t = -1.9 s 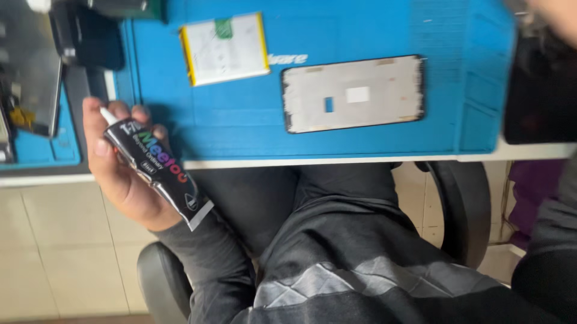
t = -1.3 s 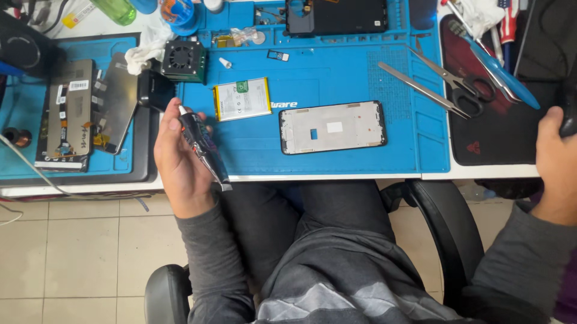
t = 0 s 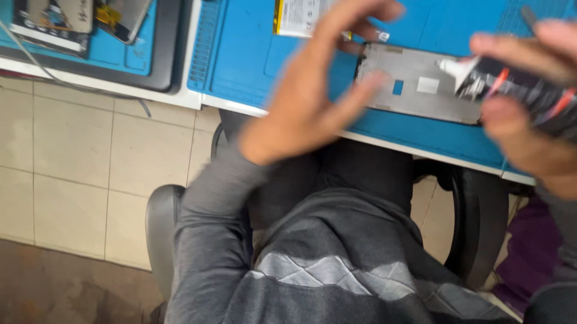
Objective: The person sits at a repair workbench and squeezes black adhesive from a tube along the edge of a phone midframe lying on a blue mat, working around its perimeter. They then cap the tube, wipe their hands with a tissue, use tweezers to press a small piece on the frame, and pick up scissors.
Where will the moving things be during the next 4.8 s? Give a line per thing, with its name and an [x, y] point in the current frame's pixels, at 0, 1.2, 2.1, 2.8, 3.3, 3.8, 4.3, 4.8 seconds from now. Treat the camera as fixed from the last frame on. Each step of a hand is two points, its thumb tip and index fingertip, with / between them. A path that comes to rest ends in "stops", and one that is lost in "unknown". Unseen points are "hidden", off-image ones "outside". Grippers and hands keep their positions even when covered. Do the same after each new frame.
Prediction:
black adhesive tube: [532, 95] [439, 80] [435, 99] [437, 86] [442, 89] [440, 91] [434, 80] [434, 83]
left hand: [391, 94]/[390, 10] [330, 114]/[360, 41] [330, 118]/[365, 38] [328, 115]/[357, 37] [328, 116]/[359, 36] [322, 116]/[352, 38] stops
right hand: [469, 96]/[486, 44] [387, 106]/[391, 92] [385, 119]/[389, 95] [384, 110]/[391, 89] [386, 112]/[393, 89] [388, 112]/[393, 91] [386, 107]/[393, 91] [383, 107]/[392, 94]

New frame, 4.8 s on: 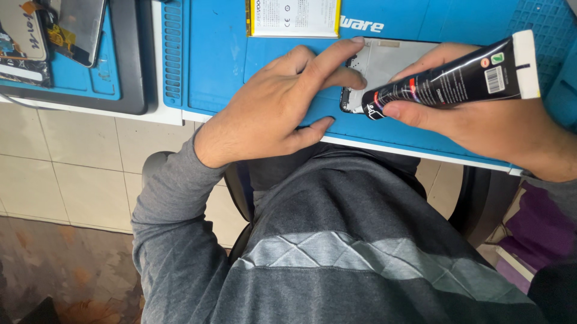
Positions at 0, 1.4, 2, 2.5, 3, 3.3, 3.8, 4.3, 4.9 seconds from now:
black adhesive tube: [453, 83] [481, 94] [492, 99] [503, 104] [512, 107] [500, 108] [508, 113] [526, 113] [508, 110]
left hand: [322, 122]/[347, 45] [322, 125]/[349, 51] [323, 127]/[350, 53] [323, 129]/[350, 57] stops
right hand: [390, 111]/[402, 93] [415, 118]/[424, 96] [422, 119]/[431, 97] [432, 122]/[437, 104] [441, 124]/[448, 105] [429, 125]/[433, 105] [429, 136]/[427, 126] [453, 128]/[457, 110] [440, 128]/[449, 112]

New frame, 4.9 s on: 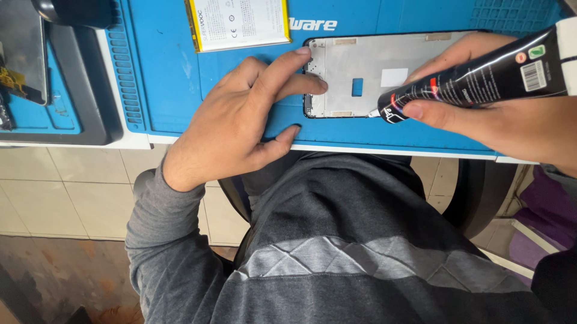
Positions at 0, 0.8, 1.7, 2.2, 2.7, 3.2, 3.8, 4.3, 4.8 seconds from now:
black adhesive tube: [476, 83] [504, 85] [505, 84] [509, 88] [522, 86] [532, 89] [521, 88] [534, 93] [542, 100]
right hand: [410, 111]/[418, 92] [434, 110]/[435, 93] [432, 110]/[436, 88] [436, 110]/[438, 94] [453, 106]/[460, 86] [465, 110]/[471, 89] [455, 111]/[460, 91] [471, 112]/[480, 94] [455, 127]/[452, 113]

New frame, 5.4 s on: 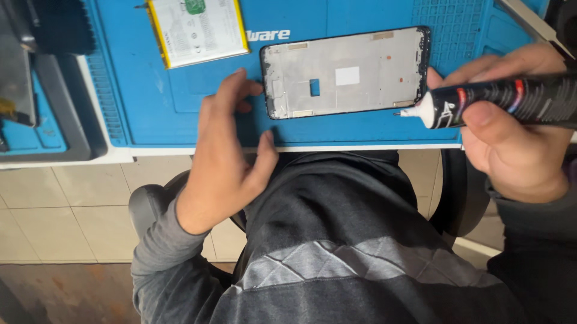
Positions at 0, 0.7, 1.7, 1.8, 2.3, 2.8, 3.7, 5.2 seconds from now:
black adhesive tube: [514, 101] [478, 152] [386, 162] [406, 162] [464, 83] [455, 91] [462, 103] [467, 103]
gray phone midframe with black rim: [345, 74] [333, 79] stops
left hand: [259, 137]/[230, 76] [320, 180]/[346, 135] [348, 137]/[349, 115] [352, 142]/[334, 112] [321, 140]/[314, 98] stops
right hand: [478, 108]/[489, 84] [421, 150]/[451, 127] [379, 149]/[364, 158] [398, 155]/[385, 153] [415, 108]/[413, 92] [398, 118]/[396, 99] [407, 121]/[403, 104] [416, 127]/[407, 101]

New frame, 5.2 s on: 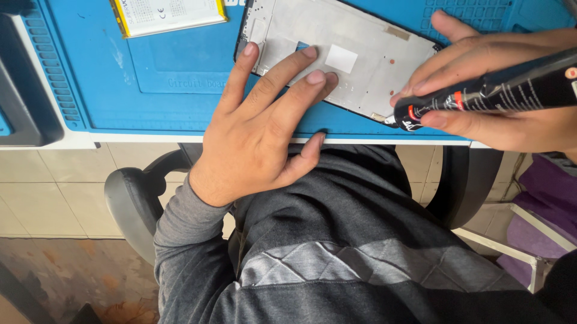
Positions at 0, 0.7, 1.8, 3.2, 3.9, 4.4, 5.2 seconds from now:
black adhesive tube: [500, 91] [504, 98] [506, 111] [511, 112] [564, 108] [483, 200] [85, 138]
right hand: [432, 117]/[426, 85] [436, 120]/[430, 90] [443, 131]/[435, 101] [450, 129]/[445, 99] [545, 125]/[544, 94] [430, 184]/[469, 169] [328, 149]/[276, 52]

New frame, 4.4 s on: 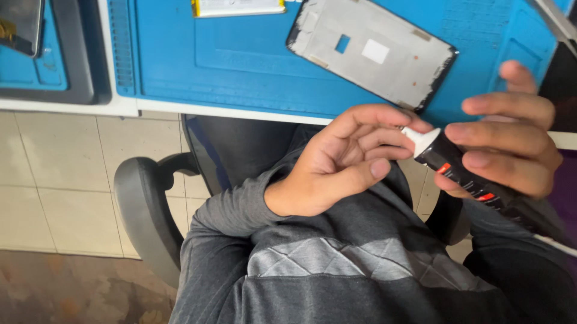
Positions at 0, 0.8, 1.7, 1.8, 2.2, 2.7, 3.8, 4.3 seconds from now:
black adhesive tube: [487, 187] [127, 108] [130, 115] [131, 115] [131, 116] [125, 117] [118, 116] [111, 118]
left hand: [382, 166]/[393, 124] [69, 72]/[78, 15] [72, 87]/[86, 46] [73, 88]/[87, 44] [72, 88]/[87, 45] [69, 88]/[82, 44] [63, 85]/[71, 41] [55, 86]/[64, 37]
right hand: [439, 176]/[476, 158] [351, 139]/[315, 49] [341, 142]/[311, 61] [343, 143]/[312, 62] [354, 152]/[318, 68] [369, 164]/[339, 81] [399, 179]/[374, 101] [415, 191]/[394, 117]

